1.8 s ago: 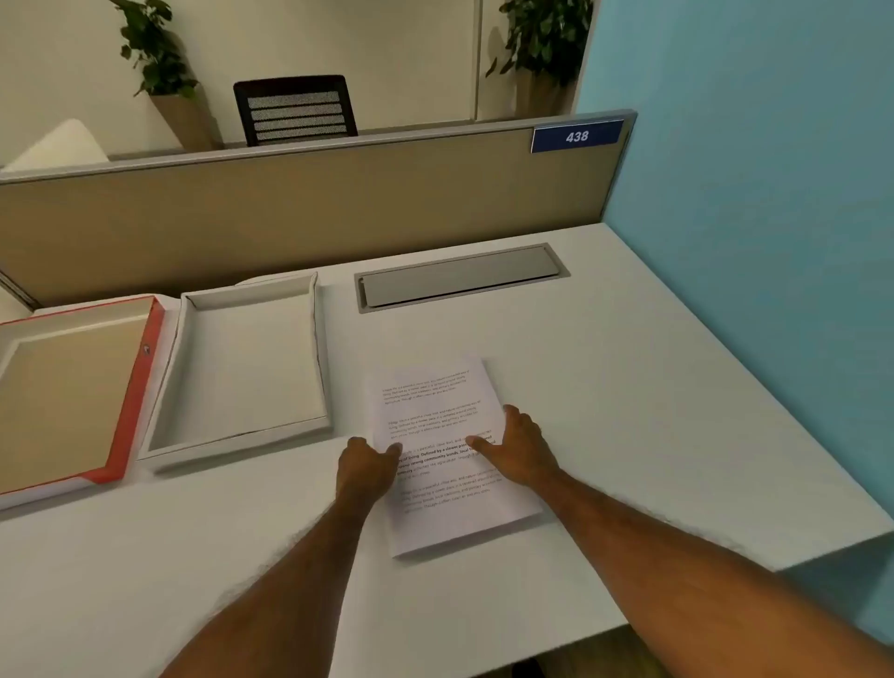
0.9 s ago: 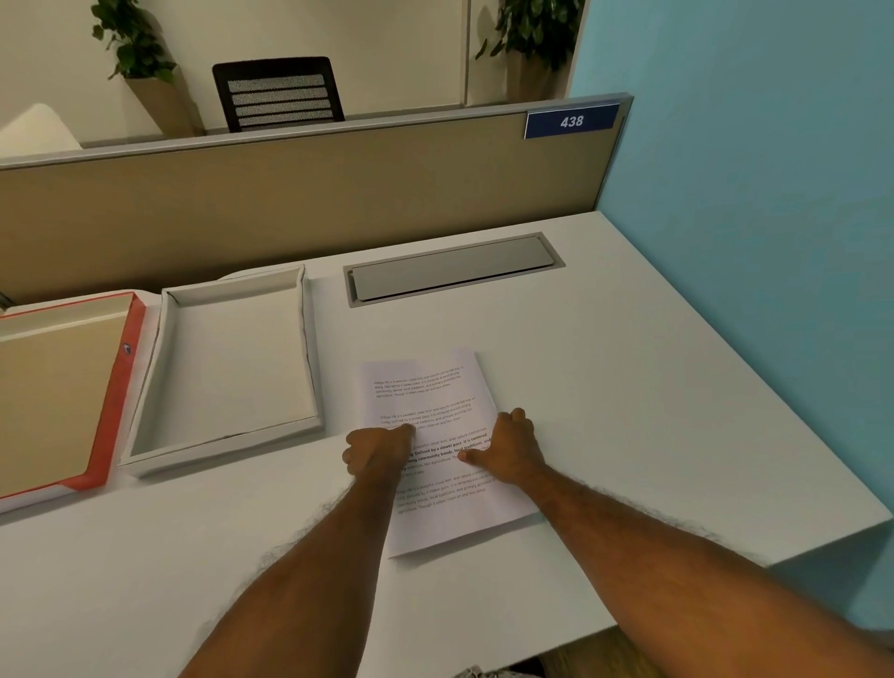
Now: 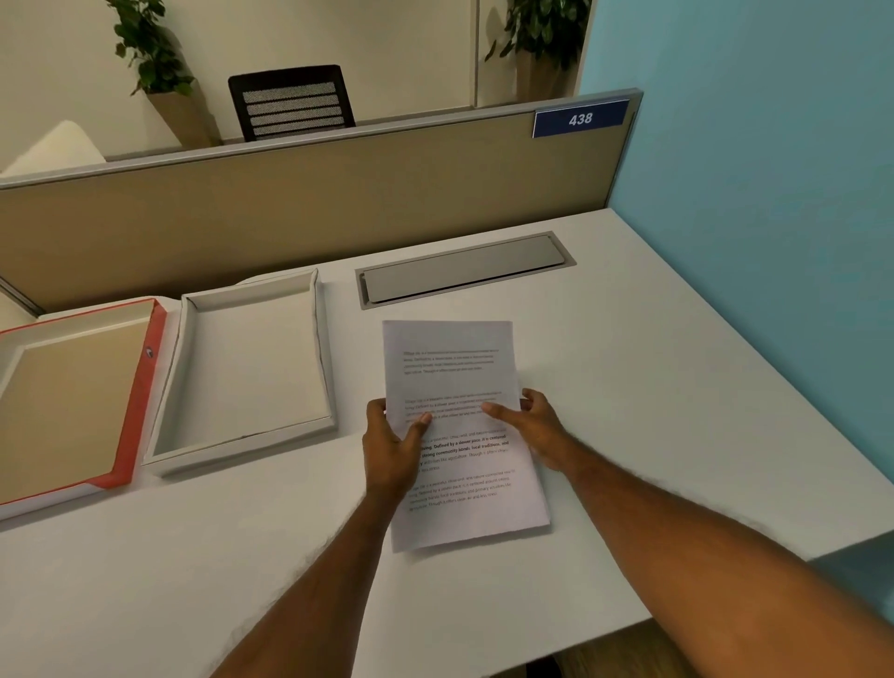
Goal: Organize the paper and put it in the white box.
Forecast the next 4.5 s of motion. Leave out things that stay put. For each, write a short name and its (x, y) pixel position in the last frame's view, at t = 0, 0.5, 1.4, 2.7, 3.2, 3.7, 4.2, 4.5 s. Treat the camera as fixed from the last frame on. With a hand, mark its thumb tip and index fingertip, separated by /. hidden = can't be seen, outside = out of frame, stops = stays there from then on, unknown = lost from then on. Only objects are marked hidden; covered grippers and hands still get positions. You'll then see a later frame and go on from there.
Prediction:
stack of printed white paper: (460, 432) (444, 385) (446, 400) (432, 377) (409, 382) (308, 390) (250, 355) (255, 356)
left hand: (427, 413)/(399, 403) (405, 391)/(377, 382) (352, 326)/(373, 346) (384, 404)/(373, 401) (350, 388)/(343, 404) (234, 390)/(228, 407) (192, 342)/(185, 356) (204, 347)/(192, 359)
right hand: (483, 408)/(509, 397) (483, 374)/(503, 353) (518, 295)/(514, 318) (489, 391)/(492, 379) (463, 365)/(469, 376) (345, 375)/(354, 383) (281, 332)/(298, 344) (281, 340)/(299, 349)

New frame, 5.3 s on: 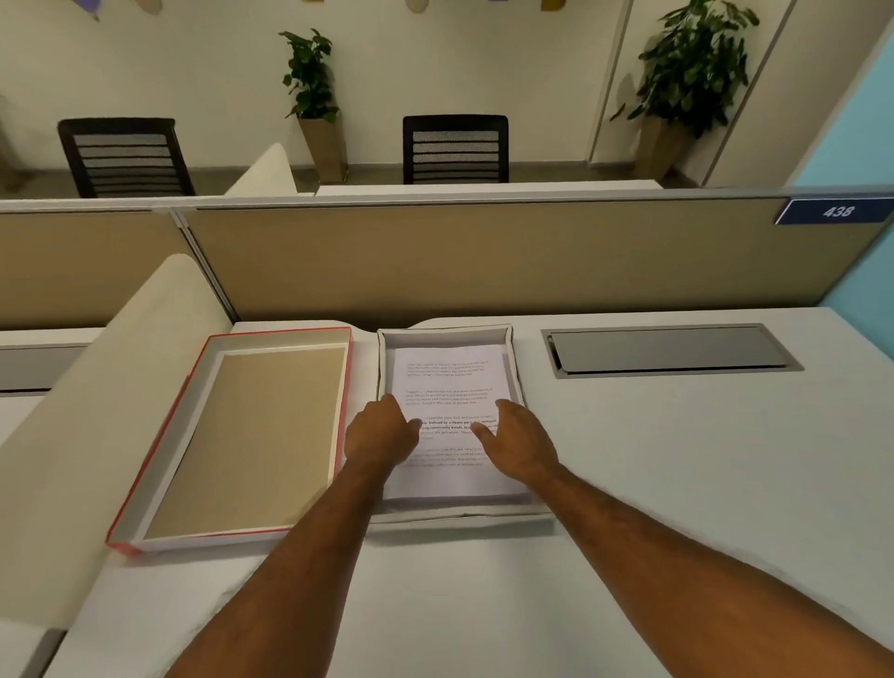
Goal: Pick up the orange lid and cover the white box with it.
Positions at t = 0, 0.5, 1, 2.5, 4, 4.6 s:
orange box lid: (246, 433) (246, 433) (255, 433) (348, 328) (448, 388) (452, 414)
left hand: (422, 421)/(399, 415) (315, 475)/(276, 444) (238, 514)/(130, 522) (339, 449)/(290, 395) (369, 435)/(369, 417) (390, 498)/(370, 465)
right hand: (473, 429)/(492, 415) (366, 477)/(389, 430) (301, 513)/(340, 444) (285, 366)/(341, 332) (533, 441)/(535, 423) (524, 495)/(538, 463)

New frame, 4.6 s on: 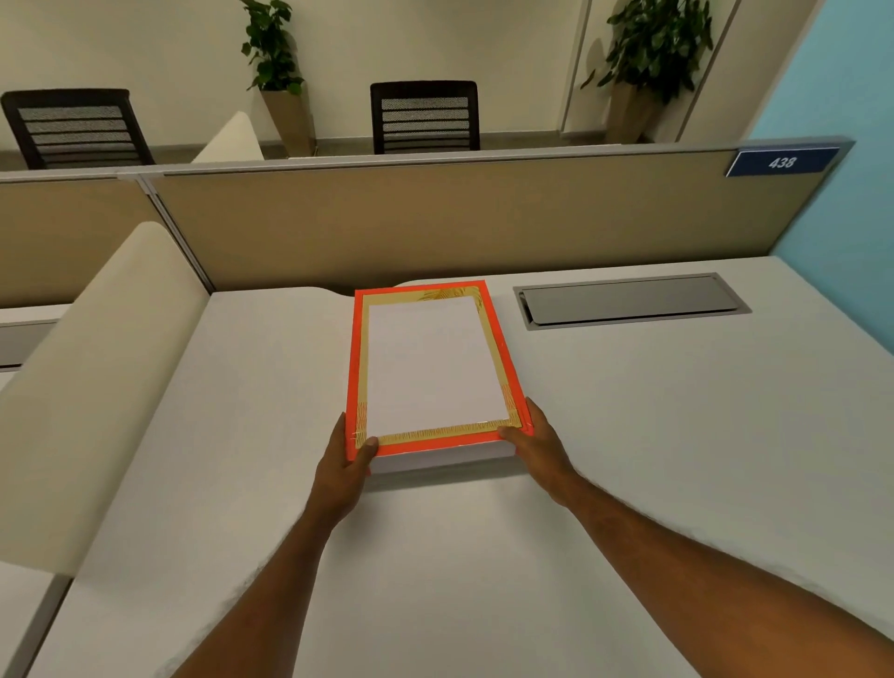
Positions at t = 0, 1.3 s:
left hand: (375, 436)/(355, 411) (396, 362)/(382, 337)
right hand: (498, 426)/(510, 400) (470, 352)/(485, 328)

